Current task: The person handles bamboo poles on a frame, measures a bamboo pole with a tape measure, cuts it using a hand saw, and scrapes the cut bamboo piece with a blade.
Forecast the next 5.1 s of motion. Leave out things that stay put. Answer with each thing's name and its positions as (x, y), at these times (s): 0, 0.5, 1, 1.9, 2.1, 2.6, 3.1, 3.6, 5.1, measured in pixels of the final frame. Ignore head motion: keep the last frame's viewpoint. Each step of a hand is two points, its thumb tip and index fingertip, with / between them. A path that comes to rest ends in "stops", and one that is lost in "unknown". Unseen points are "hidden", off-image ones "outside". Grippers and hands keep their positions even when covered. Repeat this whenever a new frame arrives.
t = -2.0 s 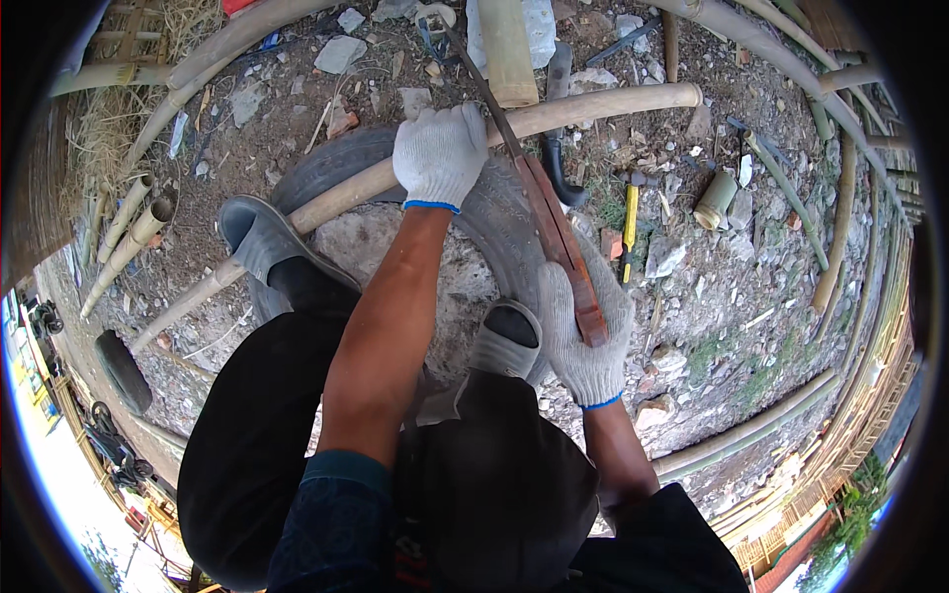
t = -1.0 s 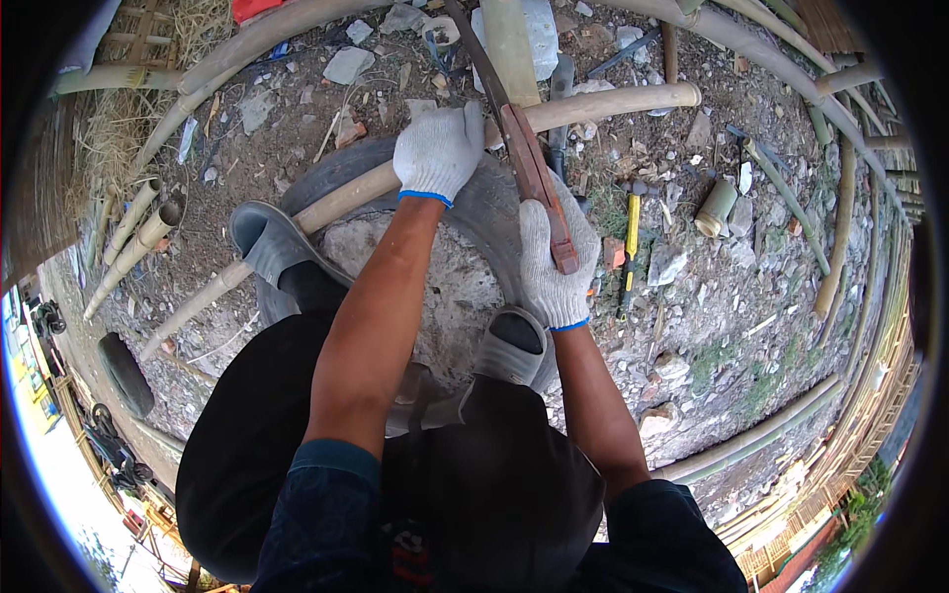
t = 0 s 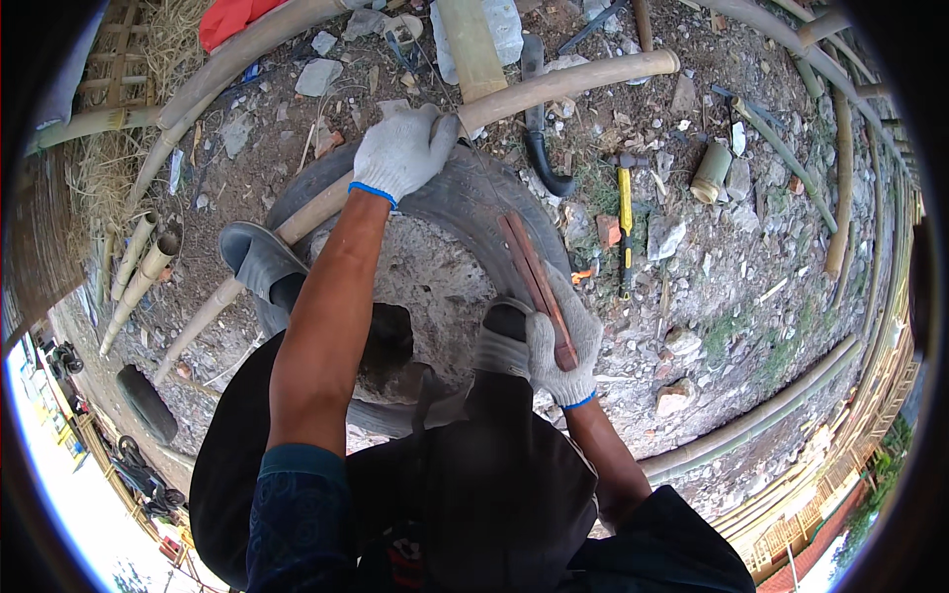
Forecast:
hand saw with wooden handle: (501, 216) (502, 241) (497, 221) (500, 182) (489, 162) (514, 243) (509, 208) (467, 112) (415, 90)
long tan bamboo pole: (341, 193) (329, 197) (324, 189) (338, 179) (339, 183) (326, 189) (336, 179) (339, 177) (311, 183)
left hand: (451, 120)/(428, 127) (436, 118)/(418, 124) (443, 113)/(426, 121) (429, 97)/(418, 110) (427, 99)/(418, 109) (417, 103)/(408, 113) (425, 97)/(416, 113) (432, 99)/(427, 108) (391, 76)/(386, 97)
right hand: (525, 307)/(546, 260) (527, 344)/(545, 292) (529, 322)/(547, 272) (531, 293)/(552, 247) (519, 268)/(540, 225) (546, 348)/(562, 300) (540, 314)/(555, 268) (508, 241)/(537, 198) (470, 248)/(504, 183)

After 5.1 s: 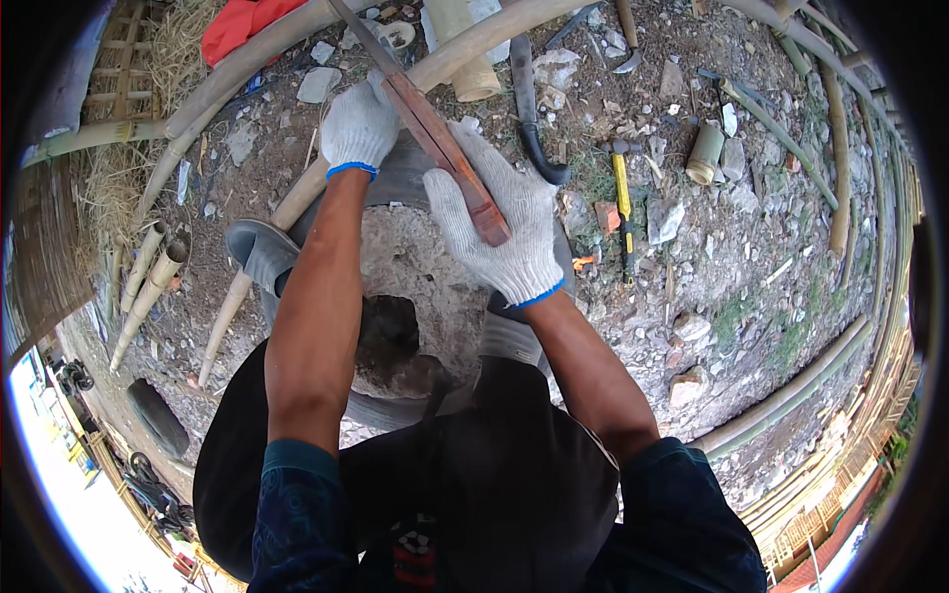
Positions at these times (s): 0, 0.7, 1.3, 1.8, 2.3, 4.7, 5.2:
hand saw with wooden handle: (400, 86) (397, 89) (469, 181) (488, 129) (534, 151) (531, 162) (551, 204)
long tan bamboo pole: (311, 184) (315, 182) (316, 178) (361, 191) (387, 161) (383, 177) (391, 172)
left hand: (381, 81)/(378, 102) (389, 89)/(379, 105) (408, 80)/(396, 90) (472, 124)/(457, 144) (475, 96)/(462, 110) (480, 92)/(465, 105) (494, 102)/(480, 108)
right hand: (459, 226)/(487, 164) (440, 225)/(473, 164) (501, 268)/(529, 211) (490, 257)/(532, 203) (535, 297)/(577, 238) (545, 300)/(581, 250) (558, 337)/(588, 293)

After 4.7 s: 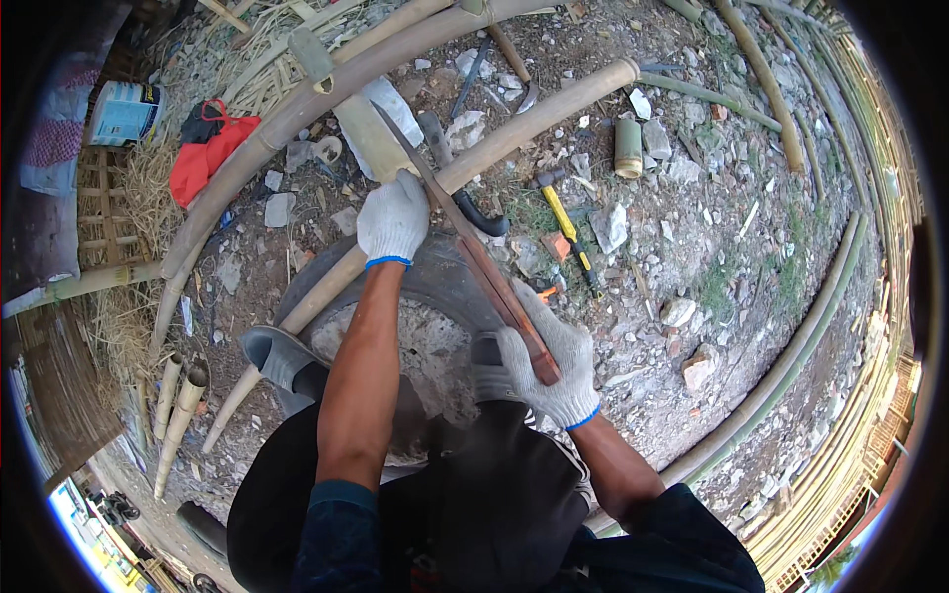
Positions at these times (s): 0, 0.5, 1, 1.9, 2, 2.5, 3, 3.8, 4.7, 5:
hand saw with wooden handle: (457, 222) (487, 252) (456, 188) (479, 202) (494, 219) (540, 315) (633, 232) (663, 227) stops
long tan bamboo pole: (342, 274) (347, 268) (352, 267) (380, 276) (370, 265) (333, 266) (276, 284) (215, 359) stops
short tan bamboo piece: hidden hidden hidden hidden hidden (532, 183) (532, 183) (508, 177) (337, 311) (307, 320)
machete with curved black handle: (445, 163) (445, 163) (445, 163) (445, 163) (445, 163) (445, 163) (445, 163) (445, 163) (453, 166) (466, 168)
left hand: (403, 175)/(399, 189) (418, 179)/(412, 187) (426, 170)/(416, 180) (462, 198)/(453, 199) (453, 175)/(443, 182) (426, 160)/(418, 176) (376, 139)/(368, 175) (332, 339)/(328, 322) (265, 366)/(240, 341) (270, 389)/(232, 371)
right hand: (500, 336)/(520, 282) (526, 364)/(544, 318) (502, 301)/(524, 253) (514, 299)/(539, 250) (528, 319)/(551, 272) (565, 389)/(576, 345) (620, 302)/(649, 277) (566, 213)/(570, 195) (478, 195)/(489, 183) (492, 222)/(505, 203)

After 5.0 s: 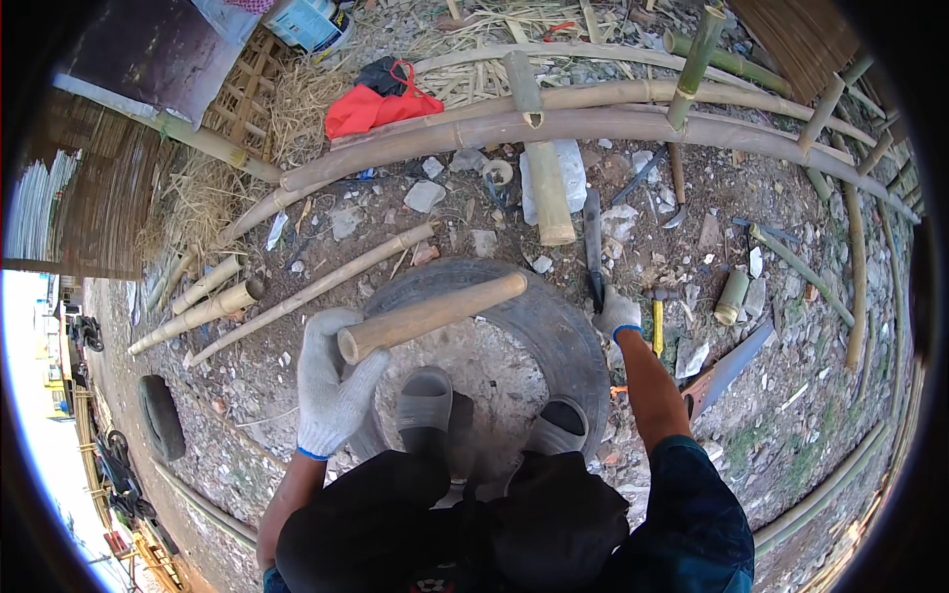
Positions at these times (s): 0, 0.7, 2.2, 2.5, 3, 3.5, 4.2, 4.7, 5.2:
short tan bamboo piece: (433, 313) (412, 299) (405, 299) (404, 297) (409, 304) (406, 305) (400, 297) (407, 299) (397, 283)
machete with curved black handle: (595, 252) (501, 255) (461, 255) (481, 233) (475, 275) (483, 252) (454, 234) (469, 256) (475, 258)
left hand: (379, 355)/(350, 319) (379, 328)/(365, 282) (378, 322)/(354, 299) (377, 314)/(355, 293) (388, 313)/(366, 308) (384, 317)/(360, 311) (382, 311)/(357, 298) (382, 330)/(367, 303) (362, 293)/(358, 264)
right hand: (591, 307)/(608, 296) (521, 328)/(534, 329) (511, 314)/(519, 322) (516, 304)/(519, 313) (515, 313)/(525, 320) (524, 313)/(531, 315) (504, 309)/(510, 319) (511, 309)/(517, 311) (515, 313)/(522, 318)

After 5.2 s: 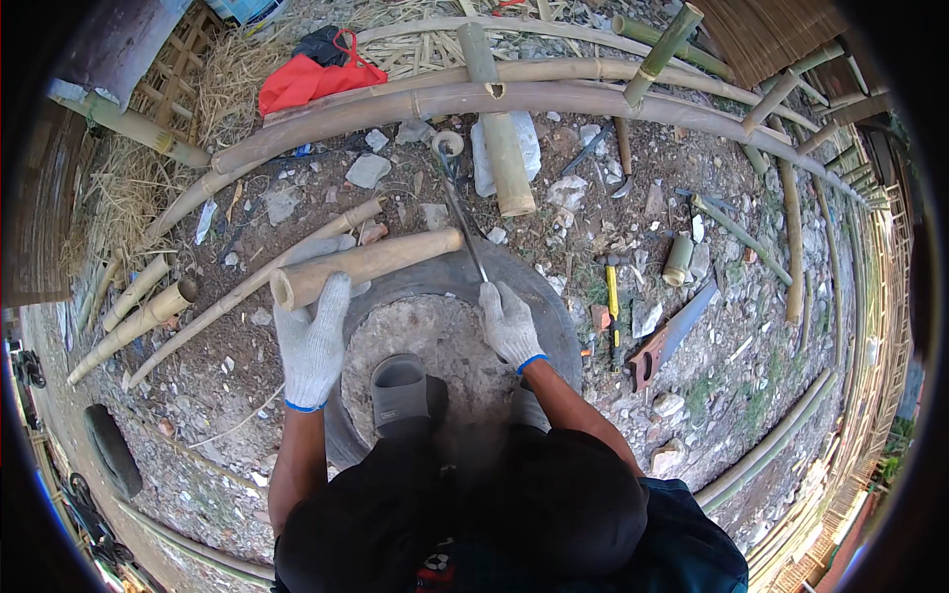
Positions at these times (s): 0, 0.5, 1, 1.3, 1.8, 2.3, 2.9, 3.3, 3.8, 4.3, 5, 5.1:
short tan bamboo piece: (369, 262) (376, 264) (373, 278) (387, 282) (381, 284) (380, 284) (366, 295) (353, 271) (364, 277) (362, 274) stops
machete with curved black handle: (466, 230) (466, 228) (471, 205) (464, 233) (458, 208) (459, 212) (472, 228) (446, 237) (467, 225) (459, 229) (455, 221) (450, 211)
left hand: (347, 274)/(335, 242) (353, 275)/(345, 240) (365, 305)/(357, 268) (372, 315)/(371, 275) (379, 313)/(382, 273) (386, 316)/(382, 275) (358, 318)/(351, 284) (340, 288)/(334, 259) (348, 280)/(342, 251) (356, 292)/(347, 256) (348, 281)/(339, 255) (350, 282)/(340, 255)

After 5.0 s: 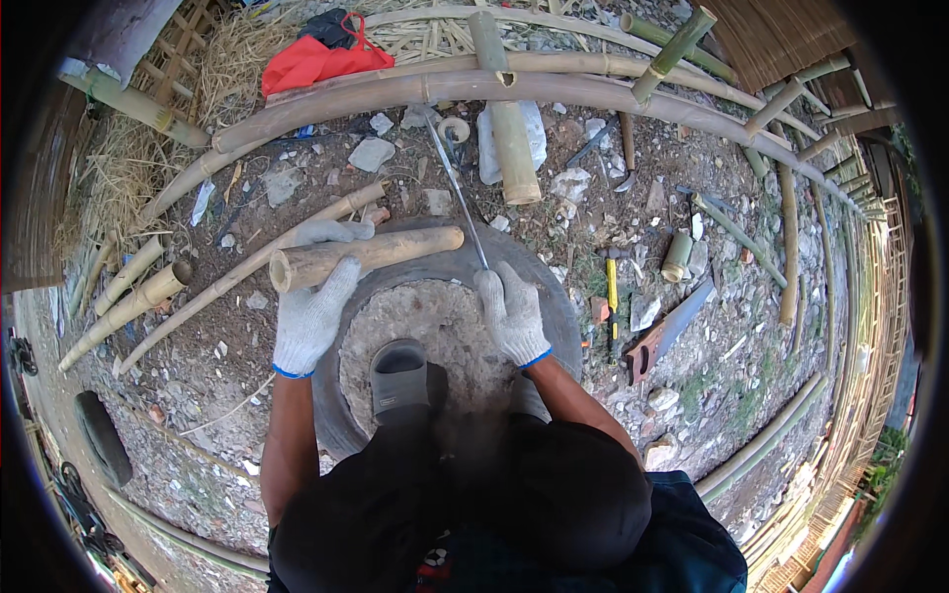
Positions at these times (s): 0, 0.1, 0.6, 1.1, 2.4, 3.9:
short tan bamboo piece: (368, 254) (365, 253) (367, 253) (361, 259) (364, 266) (382, 289)
machete with curved black handle: (463, 208) (458, 197) (460, 230) (477, 183) (458, 190) (475, 187)
left hand: (356, 262)/(347, 234) (359, 263)/(349, 235) (351, 263)/(343, 240) (359, 287)/(355, 251) (362, 285)/(354, 257) (377, 344)/(390, 306)
right hand: (484, 274)/(484, 279) (481, 275)/(479, 281) (480, 275)/(480, 278) (492, 261)/(492, 269) (479, 268)/(480, 270) (498, 254)/(494, 272)

